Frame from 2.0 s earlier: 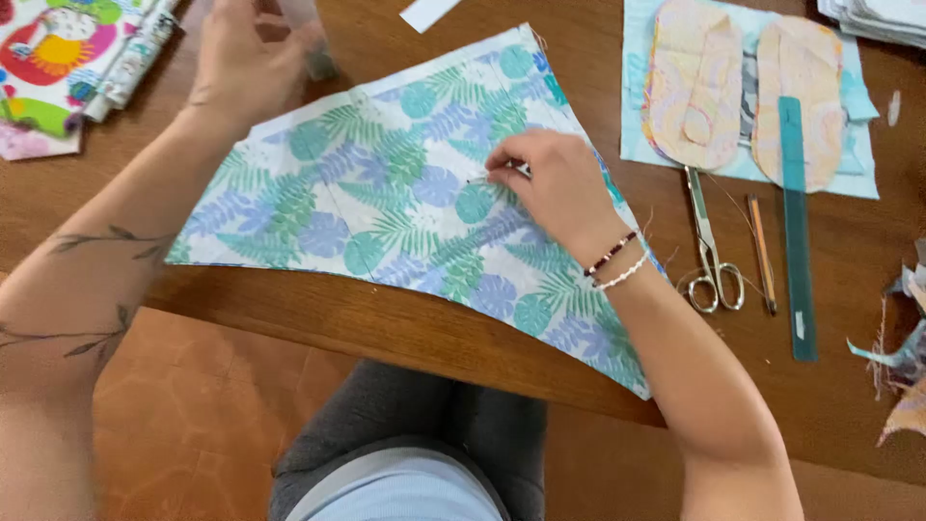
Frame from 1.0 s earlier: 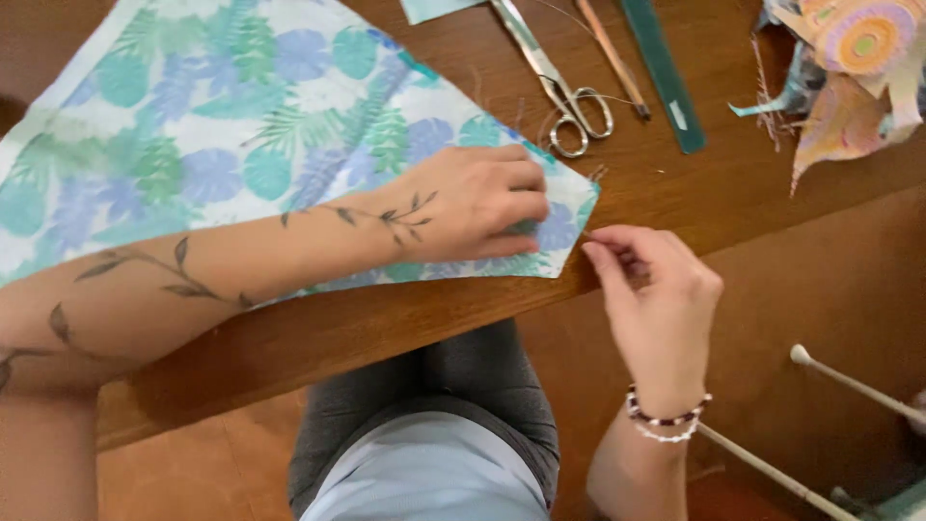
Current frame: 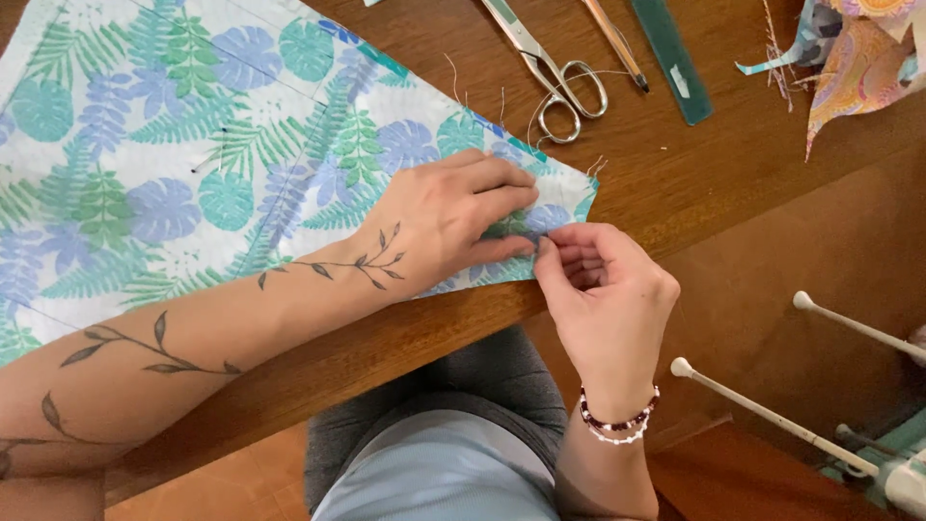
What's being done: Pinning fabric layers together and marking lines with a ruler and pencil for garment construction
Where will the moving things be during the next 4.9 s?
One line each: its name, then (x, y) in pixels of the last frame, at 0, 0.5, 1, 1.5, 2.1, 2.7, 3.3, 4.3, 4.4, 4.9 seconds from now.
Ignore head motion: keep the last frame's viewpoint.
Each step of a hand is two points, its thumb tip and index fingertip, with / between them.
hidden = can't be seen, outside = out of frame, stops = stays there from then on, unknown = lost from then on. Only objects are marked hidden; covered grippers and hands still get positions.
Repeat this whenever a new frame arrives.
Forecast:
leaf-print fabric piece: (176, 174) (180, 174) (175, 173) (178, 173) (165, 179) (151, 258) (151, 258) (151, 258) (151, 258) (164, 254)
black-headed sewing pin: (223, 140) (223, 140) (223, 140) (223, 140) hidden hidden (428, 118) (437, 181) stops
left hand: (530, 242)/(526, 201) (531, 240)/(528, 201) (529, 241)/(520, 208) (530, 241)/(520, 209) (540, 276)/(540, 201) (560, 363)/(533, 245) (531, 309)/(457, 215) (493, 258)/(401, 186) (493, 256)/(400, 186) (485, 254)/(398, 193)
right hand: (549, 244)/(553, 242) (550, 247)/(553, 244) (547, 242)/(549, 235) (546, 225)/(549, 226) (535, 249)/(543, 227) (248, 135)/(228, 116) (441, 115)/(438, 119) (445, 178)/(455, 177) (440, 178)/(450, 176) (437, 170)/(443, 175)

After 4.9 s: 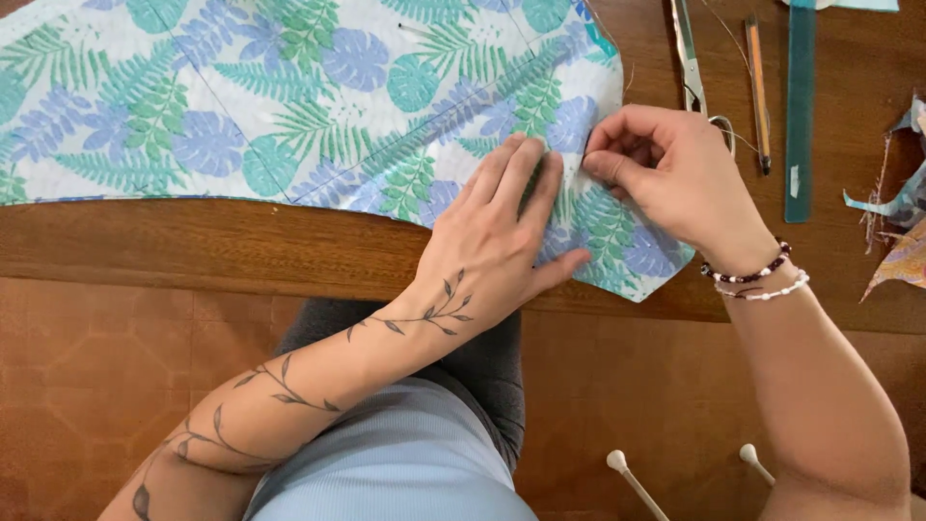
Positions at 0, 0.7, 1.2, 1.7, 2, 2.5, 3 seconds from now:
black-headed sewing pin: (412, 28) hidden hidden (462, 95) (453, 119) (455, 123) (457, 134)
left hand: (587, 252)/(553, 159) (594, 275)/(580, 169) (557, 315)/(519, 186) (531, 278)/(470, 182) (522, 255)/(450, 178) (515, 237)/(452, 176) (516, 226)/(456, 173)
right hand: (584, 161)/(588, 168) (559, 116)/(569, 108) (409, 30)/(405, 27) (477, 85)/(468, 83) (466, 114)/(462, 118) (473, 112)/(473, 120) (469, 130)/(469, 132)

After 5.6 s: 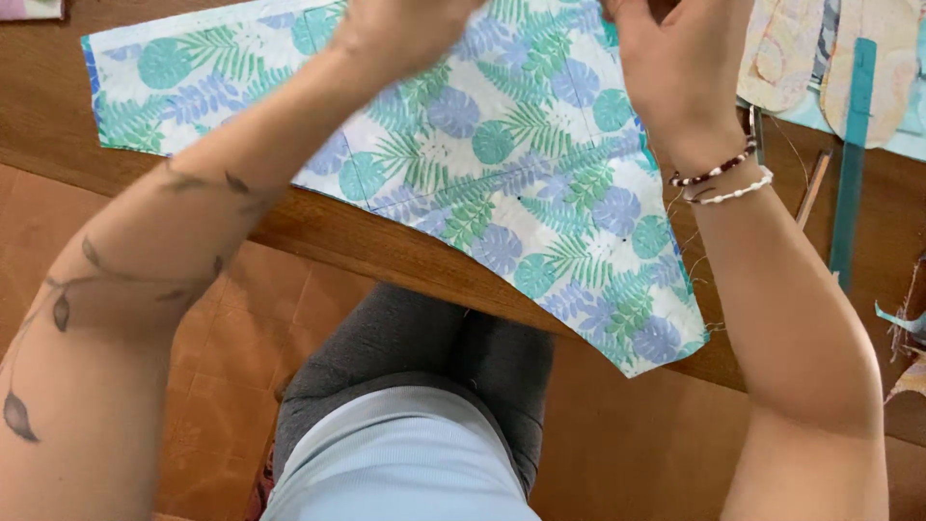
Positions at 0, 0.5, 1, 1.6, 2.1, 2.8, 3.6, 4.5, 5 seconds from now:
right hand: outside/(634, 13) (559, 118)/(554, 114) (655, 148)/(636, 146) (541, 300)/(541, 300) (549, 302)/(549, 302) (672, 258)/(681, 259) (756, 294)/(774, 301) (662, 168)/(670, 170) (601, 55)/(599, 58)

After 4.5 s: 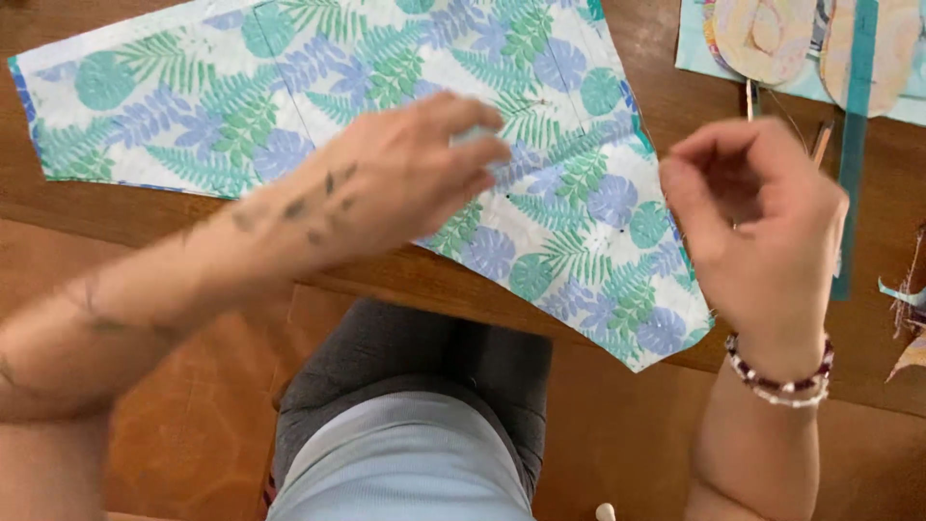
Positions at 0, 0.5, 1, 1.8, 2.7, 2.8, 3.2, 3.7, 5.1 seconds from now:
leaf-print fabric piece: (420, 109) (420, 109) (420, 109) (420, 109) (420, 109) (420, 109) (420, 109) (420, 109) (422, 134)
right hand: (670, 157)/(679, 159) (594, 32)/(593, 36) (580, 55)/(577, 56) (563, 17)/(559, 17) outside outside/(566, 3) (546, 114)/(558, 107) (584, 94)/(588, 87) (572, 126)/(576, 129)

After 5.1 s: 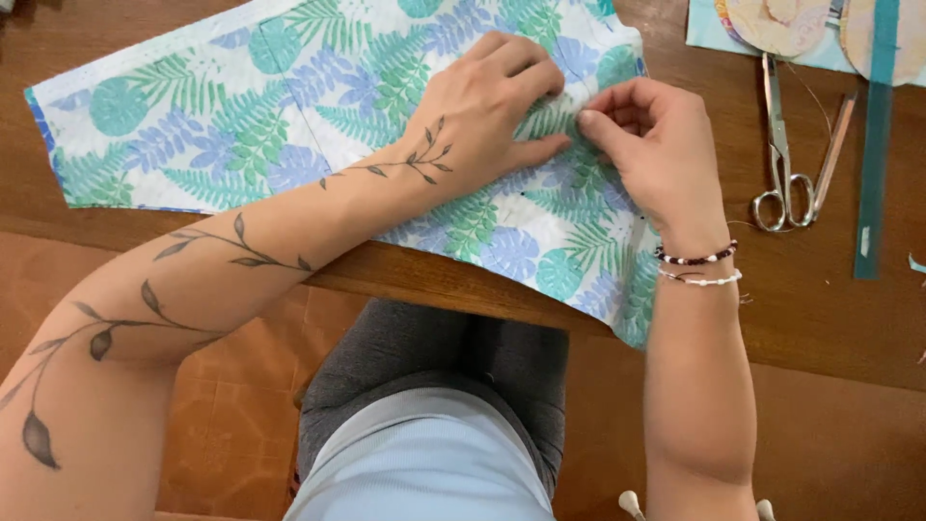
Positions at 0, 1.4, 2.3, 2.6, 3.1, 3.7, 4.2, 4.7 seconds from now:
leaf-print fabric piece: (427, 137) (427, 134) (427, 134) (414, 123) (412, 111) (397, 147) stops
red-headed sewing pin: hidden (537, 95) outside outside outside hidden hidden hidden
left hand: (566, 138)/(552, 93) (484, 150)/(445, 38) (481, 127)/(395, 15) (479, 104)/(402, 18) (456, 92)/(384, 7) (442, 165)/(382, 56) (326, 51)/outside (273, 85)/(241, 21)
right hand: (579, 118)/(584, 121) (543, 97)/(559, 101) outside outside outside (437, 13)/outside outside outside

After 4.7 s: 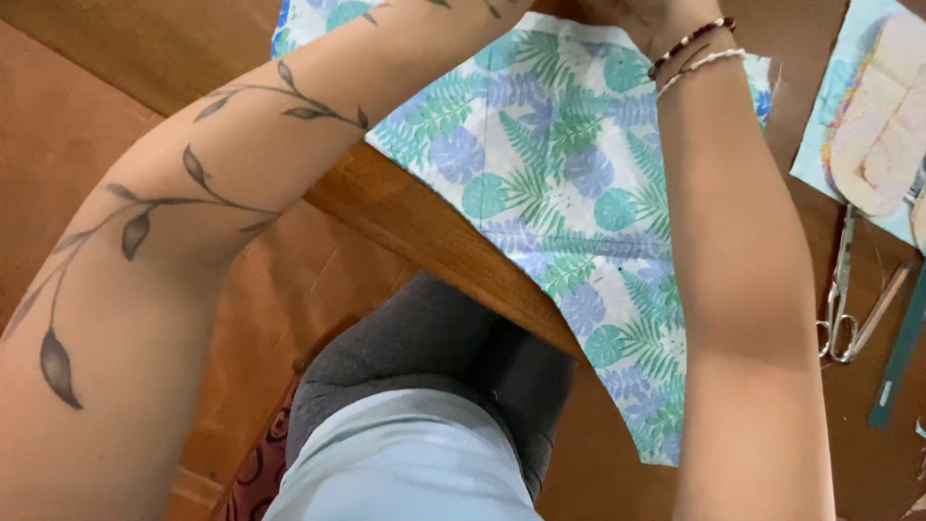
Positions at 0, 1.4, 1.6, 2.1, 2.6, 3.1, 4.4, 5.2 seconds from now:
teal transparent ruler: (912, 321) (912, 321) (912, 321) (912, 321) (912, 321) (912, 321) (912, 321) (806, 289)
left hand: (456, 80)/(462, 20) (580, 125)/(625, 110) (587, 139)/(633, 133) (564, 319)/(586, 229) (566, 333)/(549, 248) (588, 342)/(570, 246) (545, 370)/(581, 273) (544, 296)/(552, 279)
right hand: (621, 38)/(615, 32) (699, 114)/(702, 104) (663, 192)/(675, 188) (616, 243)/(611, 236) (611, 256)/(609, 259) (594, 250)/(594, 255) (809, 383)/(847, 408) (854, 270)/(851, 286)

